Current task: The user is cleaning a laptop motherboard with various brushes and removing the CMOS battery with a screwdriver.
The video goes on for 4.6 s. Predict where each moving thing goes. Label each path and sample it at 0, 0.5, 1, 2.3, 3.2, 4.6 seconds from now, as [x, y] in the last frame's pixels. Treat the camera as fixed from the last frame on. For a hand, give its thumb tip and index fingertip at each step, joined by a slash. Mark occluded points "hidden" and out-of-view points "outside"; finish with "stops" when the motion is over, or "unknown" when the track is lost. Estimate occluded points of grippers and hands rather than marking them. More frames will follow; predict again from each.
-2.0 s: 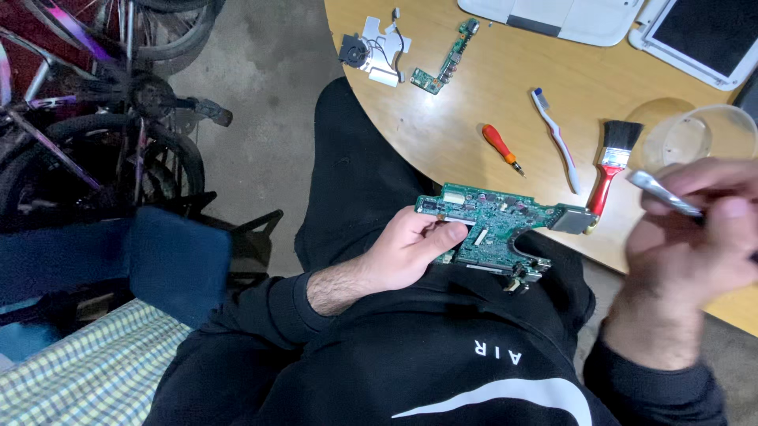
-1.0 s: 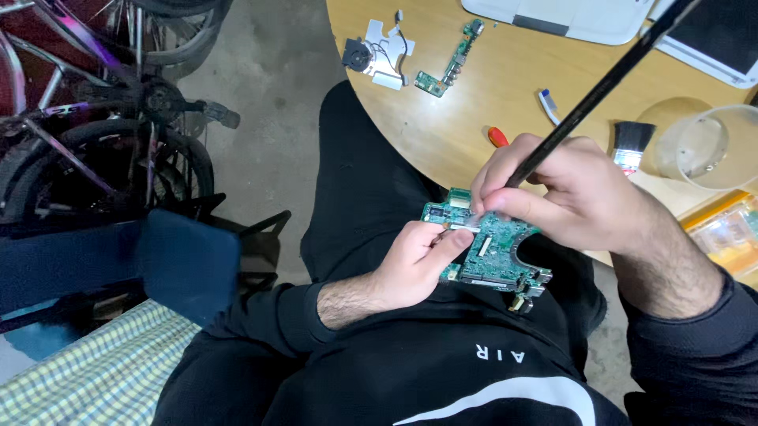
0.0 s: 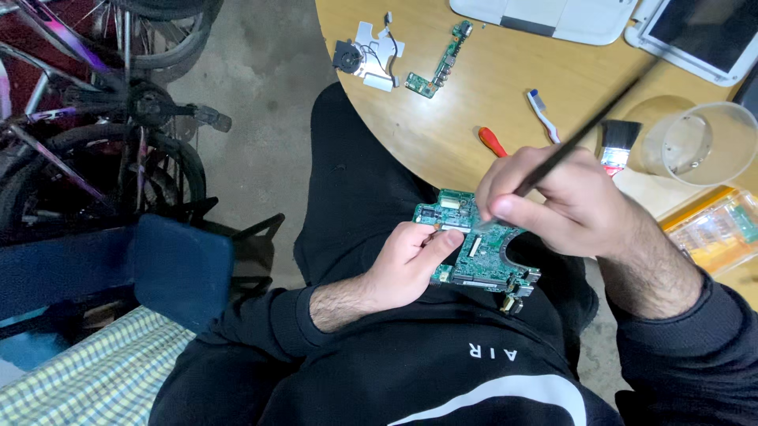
thin long black paintbrush: [580, 136] [606, 148] [570, 129] [597, 145] [602, 169] [531, 162]
white and pink toothbrush: [548, 124] [548, 124] [548, 124] [548, 124] [548, 124] [587, 120]
left hand: [457, 232]/[430, 260] [457, 232]/[439, 260] [431, 221]/[470, 228] [460, 235]/[475, 232] [460, 236]/[456, 253] [446, 224]/[435, 249]
right hand: [491, 204]/[490, 212] [496, 211]/[489, 211] [502, 197]/[506, 206] [497, 211]/[490, 212] [503, 212]/[498, 217] [579, 129]/[583, 129]

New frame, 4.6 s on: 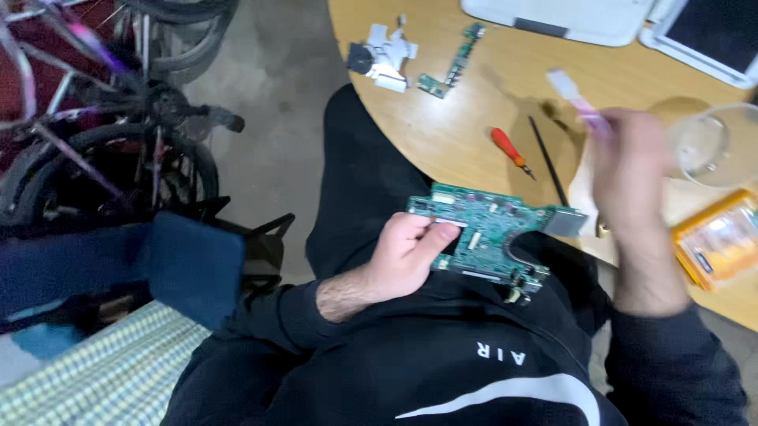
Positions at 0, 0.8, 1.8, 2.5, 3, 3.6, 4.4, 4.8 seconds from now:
green laptop motherboard: [490, 237] [479, 231] [478, 227] [483, 230] [486, 233] [476, 221] [497, 242] [493, 247]
thin long black paintbrush: [550, 166] [550, 166] [550, 166] [550, 166] [550, 166] [550, 166] [741, 140] [589, 146]
white and pink toothbrush: [592, 118] [488, 220] [503, 217] [509, 220] [493, 219] [579, 140] [573, 129] [573, 129]
left hand: [452, 222]/[442, 247] [448, 219]/[428, 249] [446, 216]/[423, 249] [448, 218]/[427, 247] [456, 224]/[437, 254] [440, 211]/[431, 244] [461, 235]/[469, 239] [459, 238]/[452, 254]
right hand: [584, 128]/[588, 128] [530, 238]/[516, 224] [539, 226]/[520, 211] [547, 230]/[525, 213] [528, 229]/[512, 212] [582, 160]/[581, 150] [694, 147]/[734, 128] [493, 219]/[493, 173]

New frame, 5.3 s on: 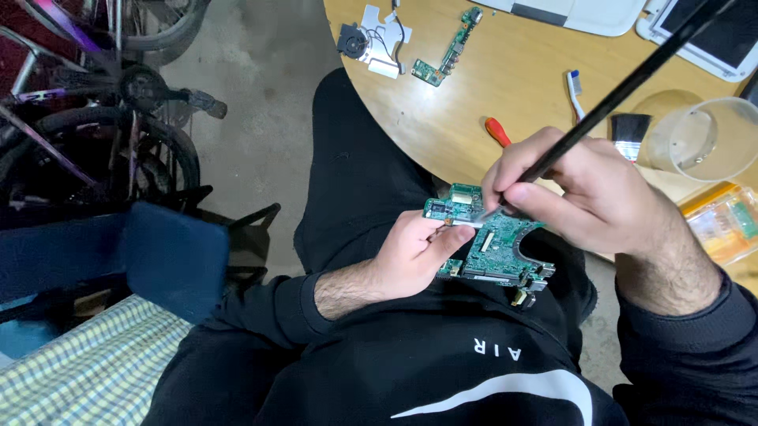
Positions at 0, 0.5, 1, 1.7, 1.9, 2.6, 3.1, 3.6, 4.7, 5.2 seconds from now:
green laptop motherboard: [500, 240] [500, 242] [500, 240] [517, 191] [500, 187] [498, 198] [479, 173] [473, 197] [474, 209] [471, 207]
thin long black paintbrush: [598, 115] [612, 131] [586, 126] [707, 131] [666, 164] [717, 174] [693, 217] outside [686, 213] [709, 204]
left hand: [468, 231]/[443, 248] [469, 233]/[476, 236] [468, 228]/[443, 249] [491, 226]/[495, 177] [458, 170]/[452, 149] [462, 167]/[428, 121] [471, 261]/[473, 179] [482, 261]/[499, 239] [481, 267]/[494, 241] [478, 261]/[483, 250]
right hand: [511, 191]/[498, 185] [523, 195]/[506, 192] [527, 192]/[521, 196] [568, 179]/[620, 204] [551, 214]/[600, 231] [557, 217]/[617, 234] [528, 211]/[576, 251] outside/[690, 269] [538, 244]/[532, 242] [542, 241]/[540, 239]

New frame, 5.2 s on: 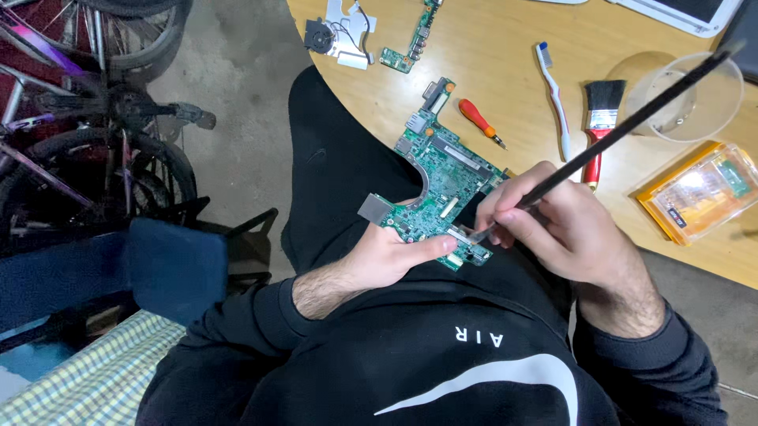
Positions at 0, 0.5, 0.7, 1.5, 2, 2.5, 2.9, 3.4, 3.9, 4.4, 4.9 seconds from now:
green laptop motherboard: [442, 188] [445, 189] [442, 185] [418, 172] [417, 171] [420, 170] [417, 172] [418, 176] [419, 175] [427, 178] [422, 176]
thin long black paintbrush: [604, 143] [593, 139] [598, 152] [522, 116] [534, 112] stops
white and pink toothbrush: [555, 99] [555, 99] [555, 99] [555, 99] [552, 88] [503, 209] [479, 212] [487, 205] [500, 202] [499, 212] [488, 216]
left hand: [452, 242]/[457, 230] [454, 241]/[466, 226] [452, 241]/[465, 219] [440, 219]/[443, 204] [442, 222]/[442, 205] [439, 214]/[441, 195] [436, 213]/[437, 196] [436, 217]/[436, 203] [435, 216]/[437, 201] [442, 221]/[442, 212] [436, 217]/[437, 207]
right hand: [506, 214]/[505, 212] [504, 211]/[501, 209] [508, 210]/[503, 206] [519, 156]/[531, 134] [551, 105]/[562, 96] [525, 236]/[517, 214] [506, 231]/[498, 218] [503, 231]/[502, 219] [509, 232]/[510, 220] [502, 230]/[489, 213] [493, 232]/[490, 226]

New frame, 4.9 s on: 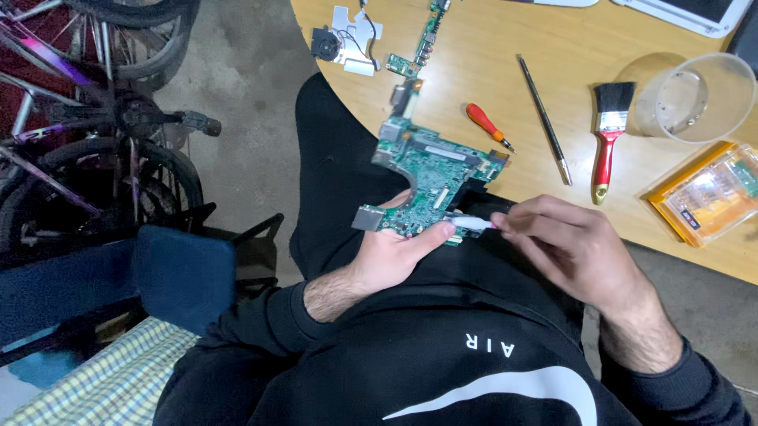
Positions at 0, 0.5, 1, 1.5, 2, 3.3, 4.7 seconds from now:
thin long black paintbrush: [545, 120] [545, 120] [545, 120] [545, 120] [545, 120] [546, 116] [613, 165]
white and pink toothbrush: [506, 226] [496, 218] [505, 217] [501, 221] [503, 217] [583, 108] [583, 108]
left hand: [447, 224]/[448, 214] [451, 226]/[453, 212] [445, 223]/[446, 210] [446, 224]/[448, 209] [448, 222]/[448, 214] [451, 231]/[458, 215] [458, 237]/[458, 215]
right hand: [506, 239]/[503, 233] [501, 233]/[493, 221] [508, 234]/[501, 224] [507, 235]/[495, 221] [508, 231]/[496, 214] [556, 129]/[571, 134] [495, 208]/[508, 197]

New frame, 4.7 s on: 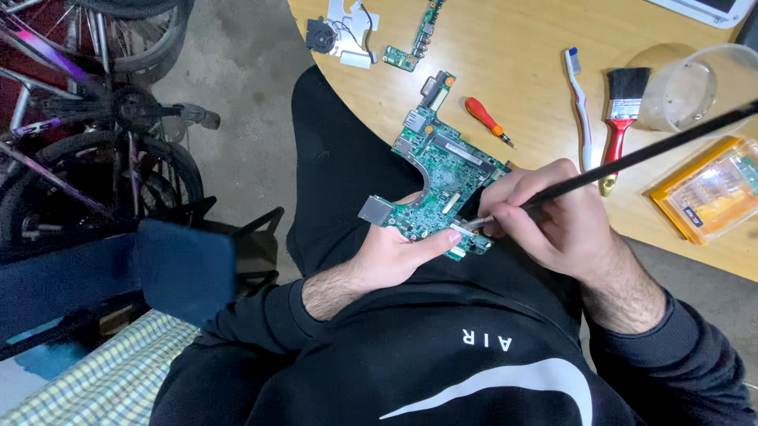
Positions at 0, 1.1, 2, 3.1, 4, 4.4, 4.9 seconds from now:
thin long black paintbrush: [614, 167] [616, 192] [607, 179] [613, 97] [613, 108] stops
wide red-handled paintbrush: [619, 124] [619, 124] [619, 124] [619, 124] [724, 133] [556, 218] [568, 225]
left hand: [455, 237]/[455, 214] [454, 234]/[452, 217] [457, 234]/[457, 218] [472, 205]/[451, 221] [455, 220]/[460, 201] [457, 232]/[461, 209] [452, 226]/[451, 219]
right hand: [492, 209]/[505, 198] [495, 218]/[505, 207] [497, 216]/[502, 212] [608, 142]/[622, 132] outside [615, 221]/[605, 207] [560, 226]/[567, 215]

